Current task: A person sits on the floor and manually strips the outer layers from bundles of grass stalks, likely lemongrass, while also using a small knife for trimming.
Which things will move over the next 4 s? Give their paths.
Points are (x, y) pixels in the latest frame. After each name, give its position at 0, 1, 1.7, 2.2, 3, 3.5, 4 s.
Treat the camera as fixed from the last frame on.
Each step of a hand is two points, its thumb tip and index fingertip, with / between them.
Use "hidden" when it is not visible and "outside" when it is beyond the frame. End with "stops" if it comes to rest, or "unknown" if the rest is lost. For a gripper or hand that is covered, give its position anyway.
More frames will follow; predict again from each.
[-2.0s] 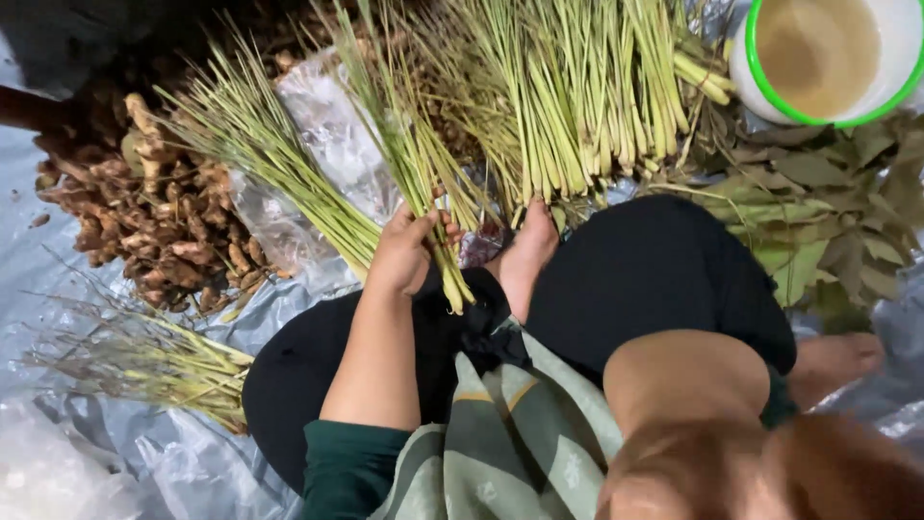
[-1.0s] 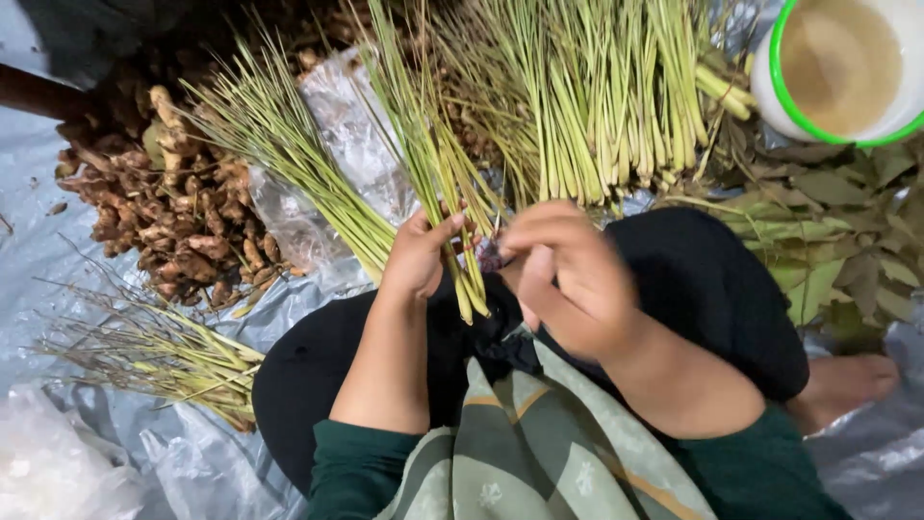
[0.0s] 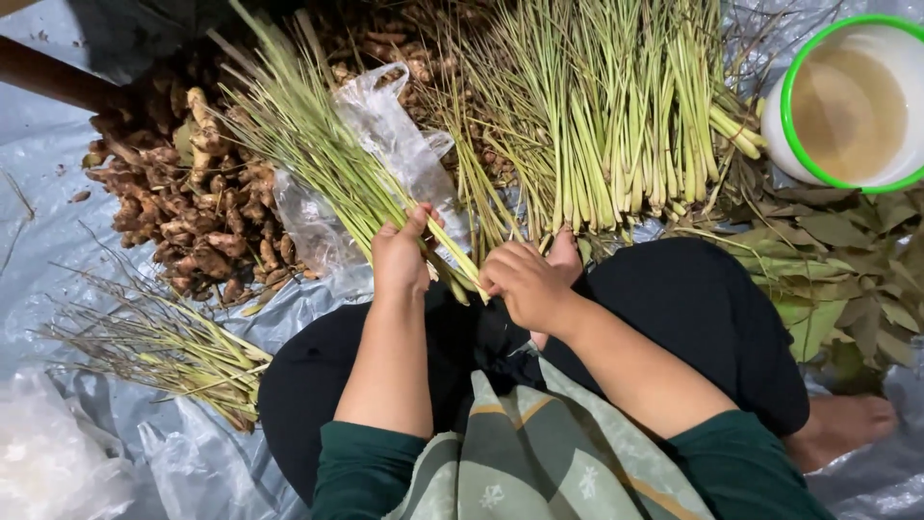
thin bunch of lemongrass stalks: (361, 181) (224, 247) (518, 61) (427, 175) (359, 186) (349, 187) (288, 202)
left hand: (420, 207)/(427, 208) (253, 229)/(258, 221) (549, 124)/(542, 137) (490, 215)/(486, 213) (445, 223)/(441, 221) (432, 219)/(429, 217) (390, 209)/(381, 213)
right hand: (490, 275)/(493, 290) (624, 210)/(615, 209) (619, 183)/(612, 191) (506, 231)/(508, 239) (467, 233)/(476, 239) (482, 228)/(474, 218) (466, 255)/(462, 261)

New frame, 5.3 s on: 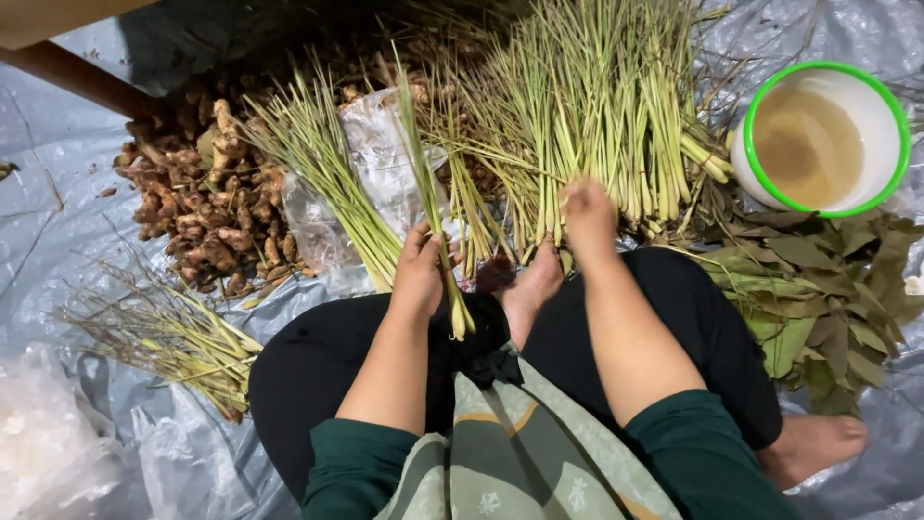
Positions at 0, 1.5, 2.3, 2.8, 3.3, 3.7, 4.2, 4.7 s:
thin bunch of lemongrass stalks: (430, 202) (400, 201) (420, 186) (430, 188) (413, 177) (431, 175) (400, 193) (386, 200)
left hand: (436, 237)/(437, 222) (429, 230)/(431, 233) (437, 232)/(444, 230) (444, 244)/(449, 238) (447, 239)/(459, 232) (462, 242)/(470, 237) (436, 239)/(443, 234) (422, 237)/(431, 231)
right hand: (571, 204)/(570, 193) (475, 280)/(481, 291) (459, 275)/(454, 291) (459, 282)/(456, 295) (471, 288)/(477, 259) (474, 280)/(482, 277) (476, 280)/(484, 292) (483, 280)/(486, 296)

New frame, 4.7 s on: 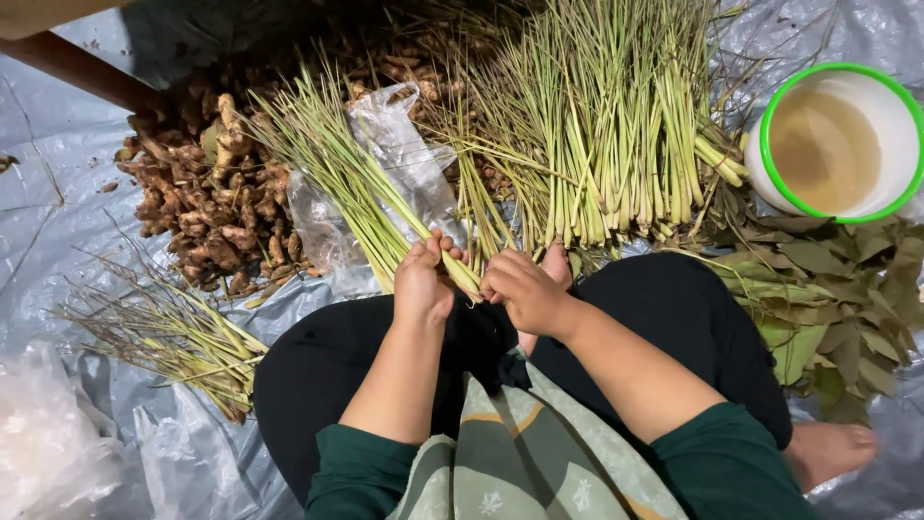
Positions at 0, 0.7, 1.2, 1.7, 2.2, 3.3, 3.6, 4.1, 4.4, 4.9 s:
thin bunch of lemongrass stalks: (393, 198) (356, 148) (445, 149) (470, 130) (698, 84) hidden hidden hidden hidden hidden
thick bunch of lemongrass stalks: (710, 153) (710, 153) (710, 153) (710, 153) hidden (910, 86) (807, 65) (706, 92) (701, 86) (696, 98)
left hand: (427, 236)/(436, 231) (424, 223)/(420, 207) (489, 241)/(485, 231) (484, 232)/(481, 208) (488, 283)/(485, 271) (493, 273)/(485, 263) (499, 276)/(487, 266) (499, 276)/(490, 272) (499, 289)/(490, 293) (494, 284)/(484, 280)
right hand: (489, 282)/(492, 298) (498, 274)/(501, 266) (491, 280)/(491, 242) (533, 243)/(535, 237) (725, 165)/(733, 148) (892, 193)/(920, 180) (721, 173)/(717, 169) (681, 181)/(699, 181) (674, 180)/(698, 163) (673, 179)/(696, 171)

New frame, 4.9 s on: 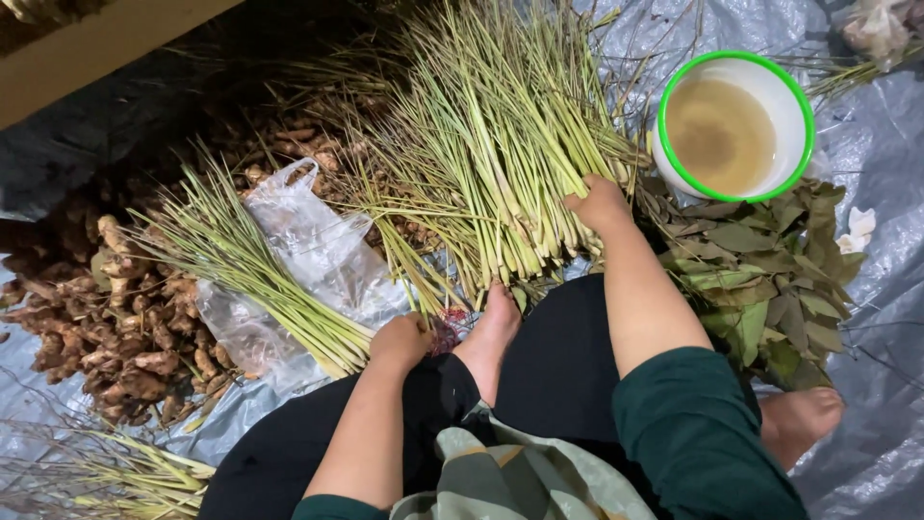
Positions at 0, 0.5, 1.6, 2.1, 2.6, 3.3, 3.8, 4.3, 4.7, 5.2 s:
thick bunch of lemongrass stalks: (566, 116) (587, 101) (375, 193) (380, 228) (364, 248) (159, 298) (350, 268) (269, 288) (181, 294) (270, 277)
left hand: (431, 337)/(422, 334) (431, 331)/(422, 328) (425, 302)/(429, 281) (390, 310)/(420, 290) (379, 310)/(424, 311) (247, 312)/(262, 324) (394, 307)/(401, 299) (321, 309)/(344, 323) (256, 314)/(276, 320) (406, 307)/(412, 313)
right hand: (572, 191)/(592, 176) (610, 200)/(637, 169) (430, 303)/(432, 279) (402, 324)/(419, 287) (409, 340)/(422, 333) (437, 353)/(448, 359) (405, 354)/(411, 346) (411, 380)/(429, 383) (431, 319)/(435, 313) (433, 310)/(424, 300)

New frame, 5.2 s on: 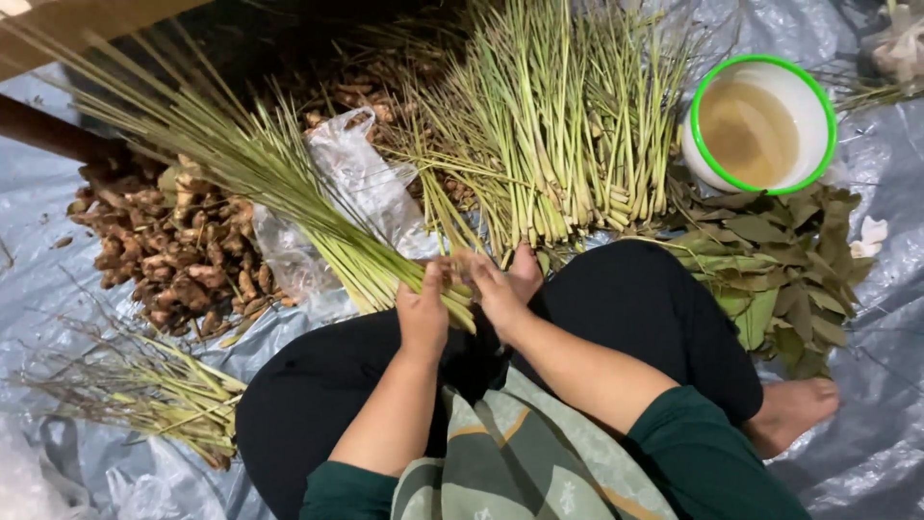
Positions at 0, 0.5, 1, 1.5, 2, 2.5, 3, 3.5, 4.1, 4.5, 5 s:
thick bunch of lemongrass stalks: (318, 217) (490, 101) (547, 122) hidden hidden hidden hidden hidden hidden hidden hidden
black cloth: (475, 367) (475, 367) (475, 367) (475, 367) (475, 367) (475, 367) (477, 326) (491, 311) (474, 345) (487, 302) (473, 300)
left hand: (439, 262)/(443, 269) (459, 276)/(449, 256) (419, 286)/(414, 276) (292, 284)/(285, 290) (338, 268)/(292, 266) (354, 271)/(336, 259) (460, 314)/(461, 304) (452, 280)/(453, 290) (430, 288)/(440, 281) (452, 277)/(429, 258) (471, 289)/(467, 305)
right hand: (462, 270)/(453, 261) (511, 239)/(524, 208) (471, 220)/(460, 188) (532, 165)/(530, 136) (606, 163)/(608, 161) (669, 243)/(664, 240) (610, 223)/(605, 213) (522, 276)/(518, 265) (499, 305)/(496, 278) (511, 262)/(507, 272) (478, 285)/(483, 283)

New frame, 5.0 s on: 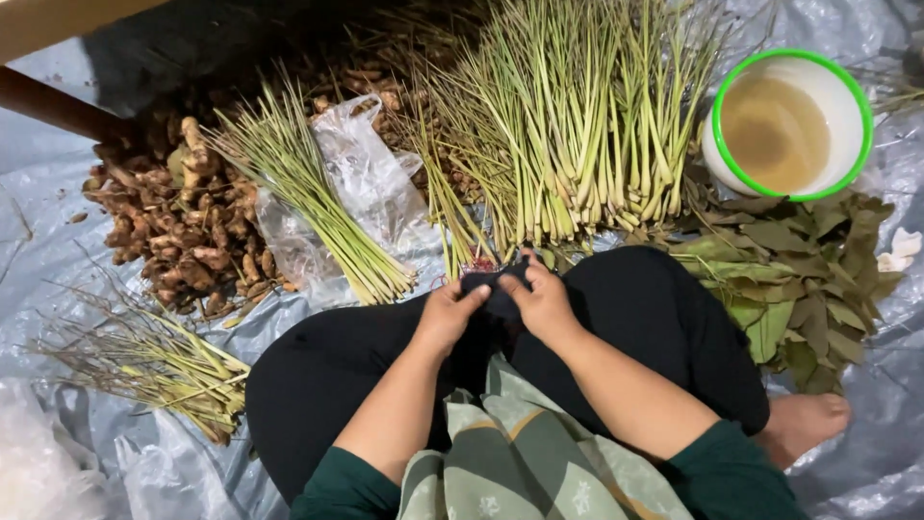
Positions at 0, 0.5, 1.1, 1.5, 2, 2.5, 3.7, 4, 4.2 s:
black cloth: (494, 296) (511, 294) (508, 299) (486, 276) (487, 269) (490, 274) (494, 271) (501, 279) (502, 284)
left hand: (490, 284)/(484, 299) (478, 299)/(475, 275) (463, 293)/(474, 292) (448, 281)/(450, 281) (452, 278)/(449, 276) (458, 285)/(453, 281) (440, 283)/(449, 272) (447, 281)/(453, 273) (459, 285)/(455, 276)
right hand: (498, 280)/(502, 278) (538, 261)/(535, 271) (555, 249)/(572, 230) (510, 282)/(525, 238) (505, 278)/(513, 243) (526, 262)/(530, 244) (522, 267)/(534, 241) (524, 272)/(538, 249) (529, 273)/(541, 252)

